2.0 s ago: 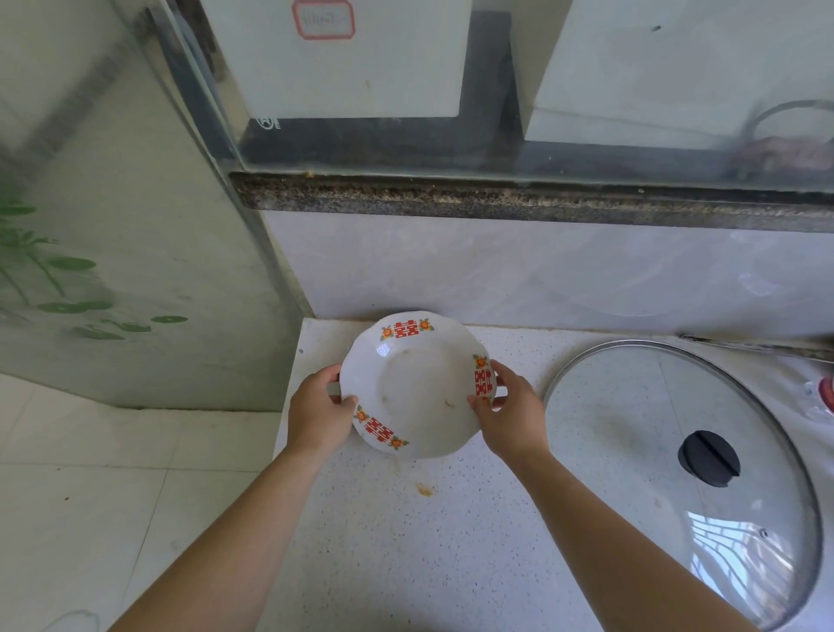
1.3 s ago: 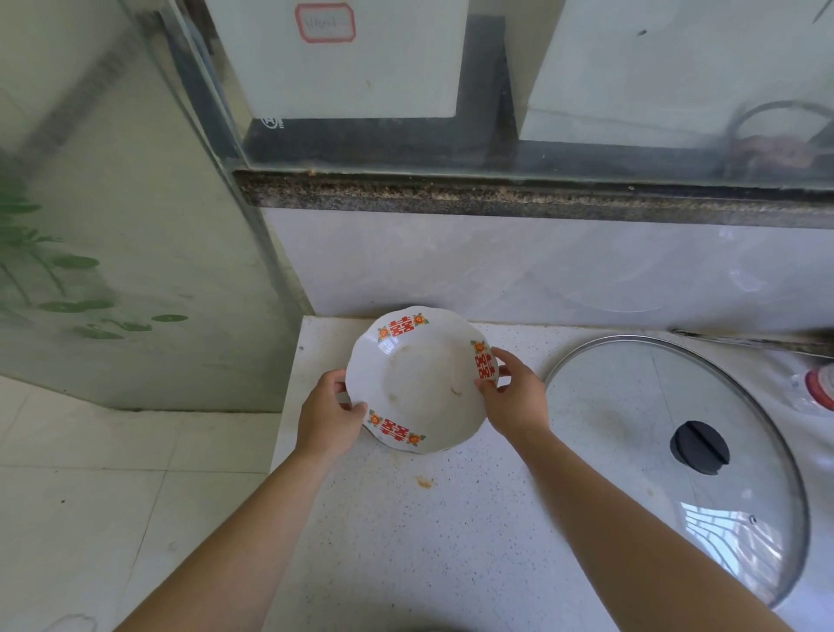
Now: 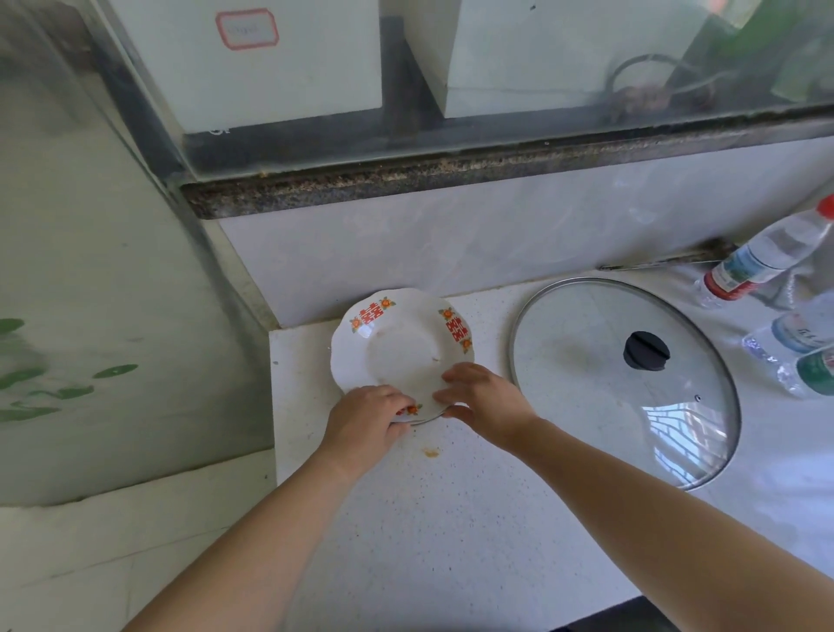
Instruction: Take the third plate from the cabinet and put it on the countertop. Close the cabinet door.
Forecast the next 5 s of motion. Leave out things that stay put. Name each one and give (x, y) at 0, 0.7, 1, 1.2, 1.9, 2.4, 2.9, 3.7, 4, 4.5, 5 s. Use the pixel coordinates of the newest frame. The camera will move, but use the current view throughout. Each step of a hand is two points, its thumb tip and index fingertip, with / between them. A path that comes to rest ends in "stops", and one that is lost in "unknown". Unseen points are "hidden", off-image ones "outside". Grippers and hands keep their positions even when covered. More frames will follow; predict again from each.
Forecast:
left hand: (413, 417)/(418, 392) (421, 408)/(407, 381) (494, 464)/(463, 427) (521, 519)/(482, 476) outside unknown
right hand: (445, 412)/(436, 397) (477, 412)/(461, 368) (553, 464)/(519, 410) (576, 508)/(534, 452) outside unknown

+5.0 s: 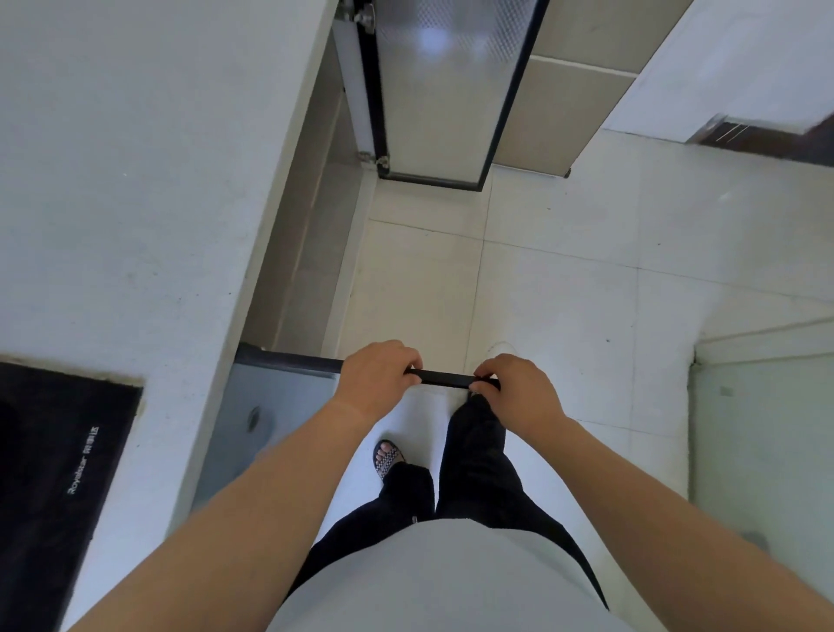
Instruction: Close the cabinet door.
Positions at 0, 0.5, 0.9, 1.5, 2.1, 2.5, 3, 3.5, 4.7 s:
gray black-framed cabinet door: (375, 374) (361, 351) (355, 327) (340, 291) (324, 279) (320, 267) (314, 244) (317, 228) (317, 228)
left hand: (419, 368)/(419, 361) (417, 313)/(416, 312) (399, 266)/(399, 266) (343, 199)/(342, 202) (331, 190)/(304, 180) (346, 192)/(301, 176) (333, 162)/(298, 135) (385, 45)/(377, 32) outside
right hand: (475, 377)/(475, 371) (471, 299)/(474, 299) (457, 243)/(456, 243) (382, 160)/(378, 160) (352, 128)/(345, 133) (334, 119)/(328, 120) (342, 103)/(338, 100) (454, 4)/(457, 4) outside

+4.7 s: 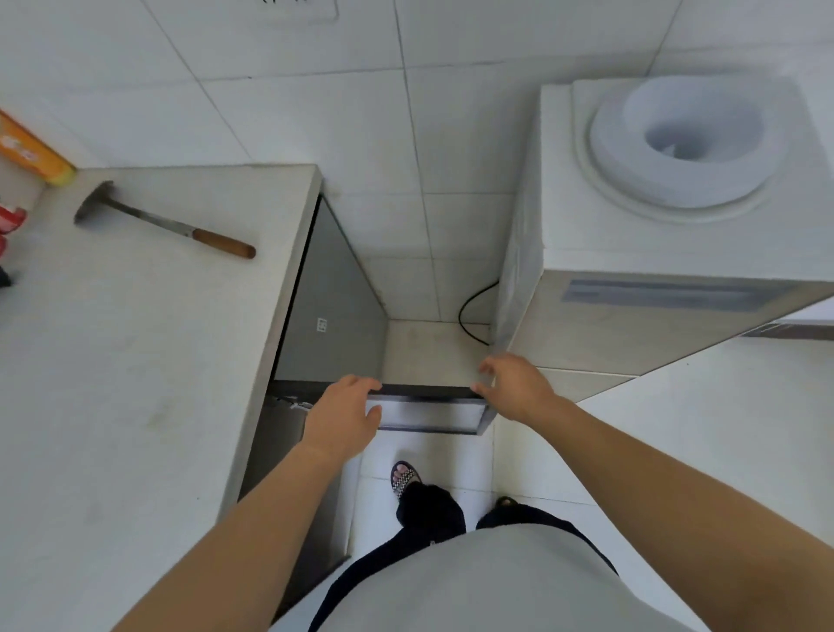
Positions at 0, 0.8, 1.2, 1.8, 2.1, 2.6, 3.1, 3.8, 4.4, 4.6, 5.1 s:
gray black-framed cabinet door: (397, 408) (394, 407) (392, 415) (387, 423) (385, 428) (381, 454) (315, 475) (321, 507) (318, 499) (315, 499) (298, 496)
left hand: (378, 404)/(378, 382) (387, 393)/(383, 391) (400, 401)/(388, 391) (417, 415)/(378, 399) (408, 409)/(355, 403) (390, 464)/(340, 442) (296, 581)/(280, 549) (275, 591)/(268, 580) (271, 631)/(269, 622) outside outside
right hand: (473, 381)/(481, 364) (465, 391)/(471, 389) (471, 409)/(470, 403) (476, 432)/(470, 421) (474, 447)/(467, 435) (451, 438)/(448, 429) (320, 516)/(316, 501) (275, 528)/(267, 528) (282, 504)/(275, 516) (280, 501)/(271, 518) (256, 554)/(247, 555)

